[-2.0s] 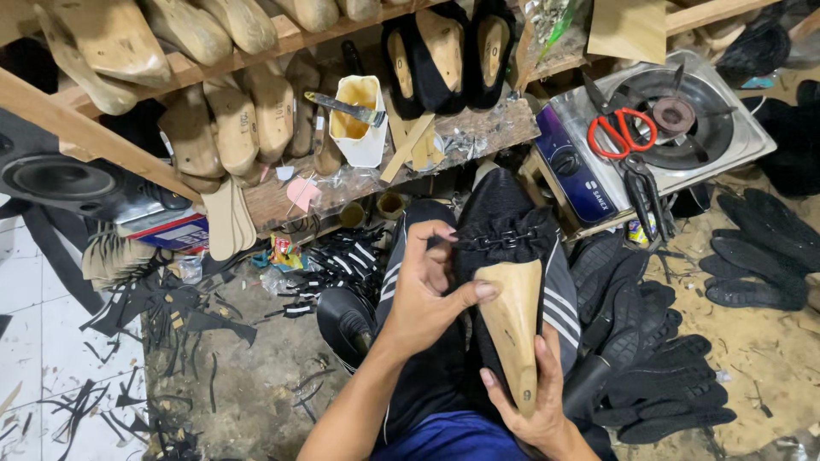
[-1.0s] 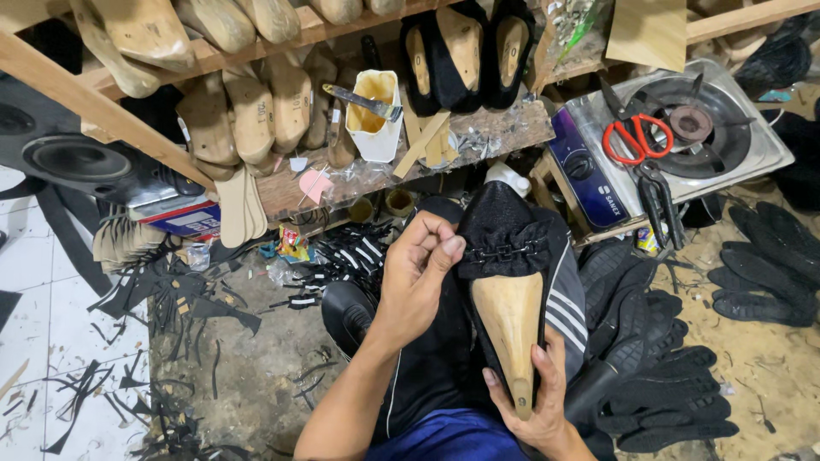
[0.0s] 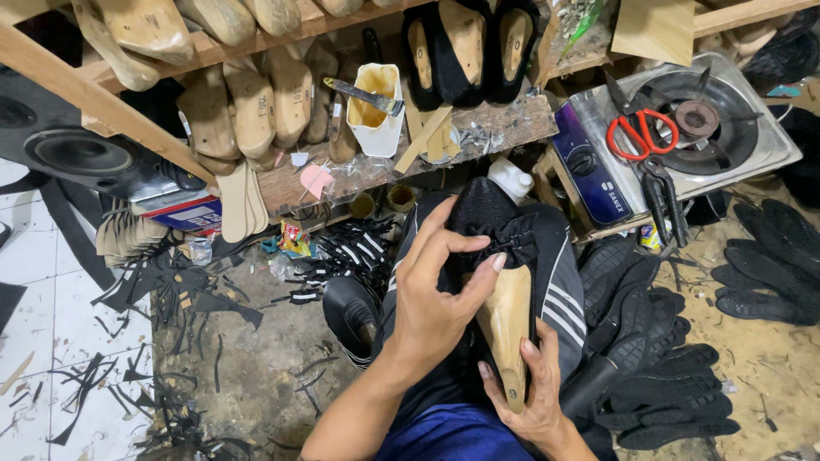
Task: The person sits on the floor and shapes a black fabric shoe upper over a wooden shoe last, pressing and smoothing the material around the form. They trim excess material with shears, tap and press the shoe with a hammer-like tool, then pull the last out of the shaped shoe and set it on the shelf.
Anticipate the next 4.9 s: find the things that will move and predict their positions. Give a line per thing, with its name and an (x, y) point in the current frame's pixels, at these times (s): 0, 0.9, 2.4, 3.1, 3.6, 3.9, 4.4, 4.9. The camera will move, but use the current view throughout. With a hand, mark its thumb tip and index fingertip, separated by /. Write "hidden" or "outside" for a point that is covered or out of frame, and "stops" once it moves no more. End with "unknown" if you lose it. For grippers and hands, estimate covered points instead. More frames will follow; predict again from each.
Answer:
black fabric shoe on a wooden last: (497, 287) (467, 299) (483, 273) (496, 275) (501, 271) (498, 283) (581, 228) (601, 130)
left hand: (499, 257)/(479, 240) (394, 207)/(484, 206) (408, 205)/(499, 199) (415, 201)/(494, 197) (475, 240)/(454, 197) (471, 249)/(448, 205) (468, 281)/(447, 247) (483, 295)/(468, 260)
right hand: (485, 362)/(524, 341) (480, 390)/(516, 353) (481, 362)/(527, 322) (501, 368)/(527, 304) (568, 319)/(509, 314) (568, 329)/(504, 317) (610, 283)/(573, 247) (588, 183)/(626, 144)

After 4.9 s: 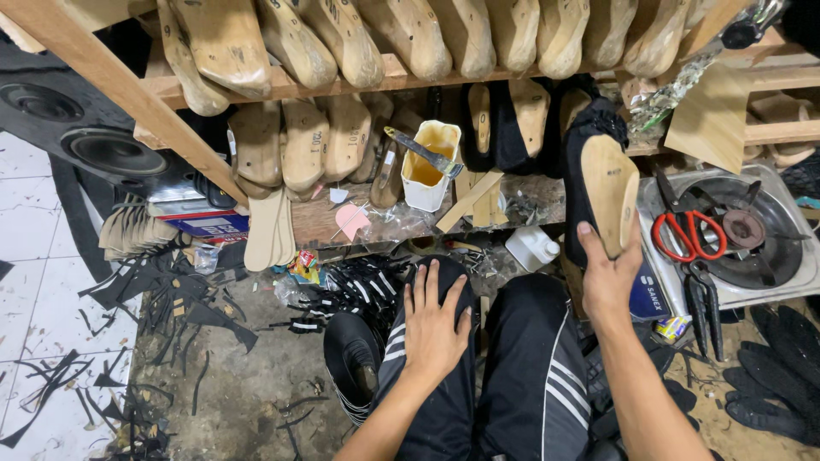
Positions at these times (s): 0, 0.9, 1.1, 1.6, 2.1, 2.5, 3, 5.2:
black fabric shoe on a wooden last: (602, 182) (591, 127) (594, 129) (602, 178) (535, 317) (545, 346) (547, 342) outside
left hand: (468, 312)/(460, 275) (474, 318)/(469, 287) (475, 321)/(470, 289) (474, 321)/(469, 289) (478, 288)/(468, 256) (496, 301)/(477, 264) (490, 297)/(472, 266) (477, 288)/(472, 260)
right hand: (583, 226)/(621, 199) (569, 157)/(614, 120) (571, 160)/(617, 124) (580, 222)/(622, 195) (517, 381)/(555, 342) (502, 396)/(554, 371) (494, 388)/(553, 368) outside

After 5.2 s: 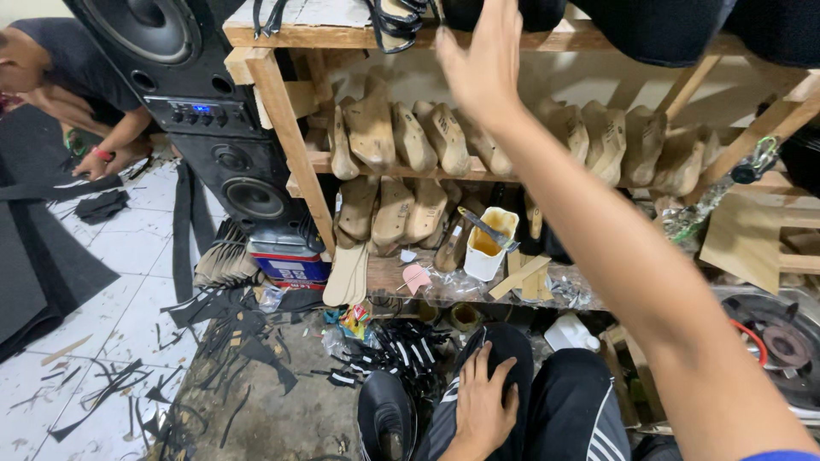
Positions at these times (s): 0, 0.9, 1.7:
stack of tan insoles with black edging: (397, 19) outside outside
left hand: (513, 389)/(511, 359) outside outside
right hand: (443, 35)/outside (565, 403)/(559, 392) (549, 396)/(545, 383)

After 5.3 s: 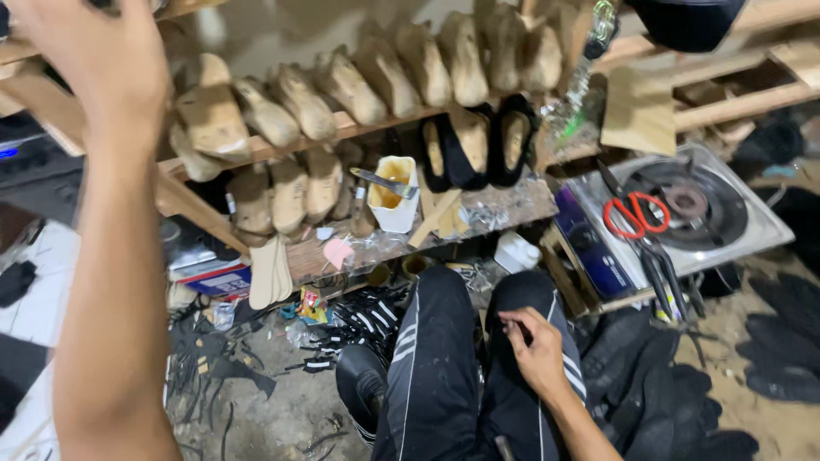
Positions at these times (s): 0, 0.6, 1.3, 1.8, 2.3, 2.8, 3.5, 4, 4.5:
left hand: (128, 24)/outside (456, 339)/(441, 305) (454, 335)/(439, 303) (455, 348)/(440, 315) (476, 367)/(465, 325) (445, 335)/(443, 319) (431, 332)/(433, 317) (288, 59)/(257, 17) outside
right hand: (512, 324)/(504, 315) (452, 296)/(471, 292) (451, 304)/(460, 304) outside/(527, 456) outside/(563, 435) (538, 397)/(545, 346) (538, 392)/(546, 344) (524, 370)/(532, 325) (522, 361)/(529, 316)

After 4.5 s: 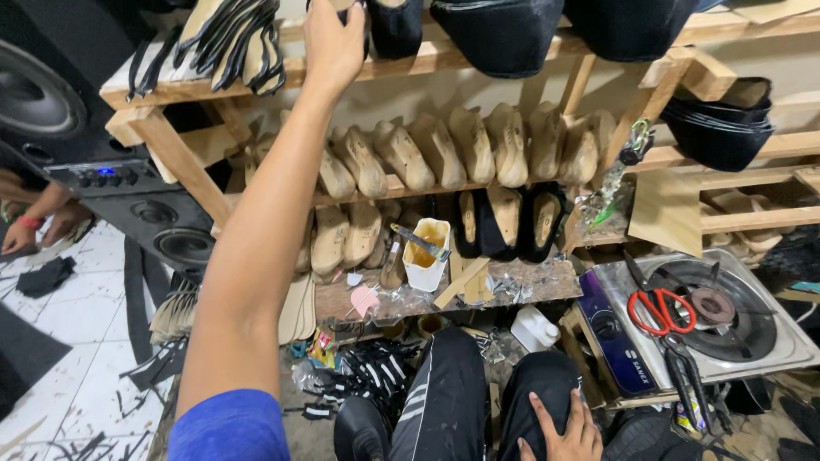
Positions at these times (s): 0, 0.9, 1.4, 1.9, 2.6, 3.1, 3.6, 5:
black fabric shoe on a wooden last: (338, 15) (357, 7) (363, 9) (363, 14) (370, 45) hidden hidden hidden
left hand: outside (384, 14)/outside (392, 20)/outside (391, 19)/outside (389, 50)/(348, 16) (468, 342)/(459, 306) (478, 389)/(472, 347) (493, 396)/(485, 354)

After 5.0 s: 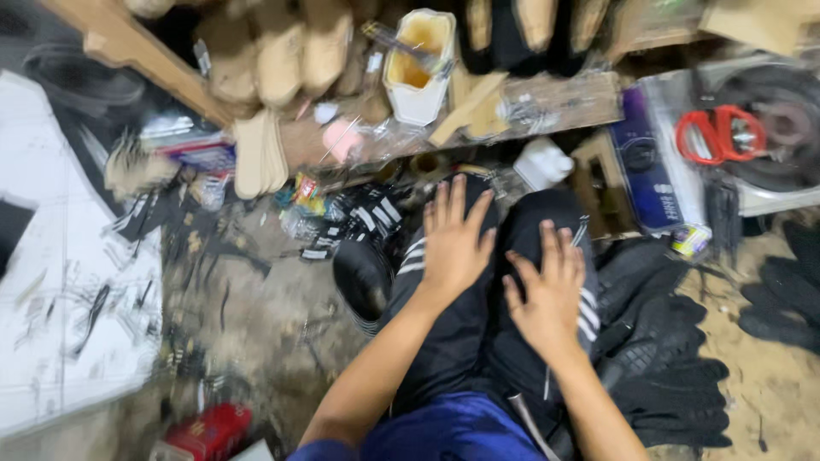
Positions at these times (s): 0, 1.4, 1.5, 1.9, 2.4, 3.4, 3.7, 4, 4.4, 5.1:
nested stack of black shoe uppers: (361, 279) (374, 304) (373, 304) (369, 300) (367, 287) stops
bare wooden shoe last: outside outside outside outside outside outside outside outside outside (555, 153)
left hand: (492, 234)/(488, 191) (375, 334)/(368, 329) (376, 335)/(366, 330) (365, 311)/(347, 293) (322, 109)/(297, 63) outside outside outside outside (512, 212)/(496, 168)
right hand: (509, 279)/(512, 253) (564, 305)/(573, 291) (570, 306)/(579, 294) (560, 304)/(570, 287) (513, 290)/(517, 264) (508, 282)/(514, 257) (505, 283)/(508, 253) (506, 286)/(511, 259) (509, 291)/(516, 268) (546, 263)/(576, 208)

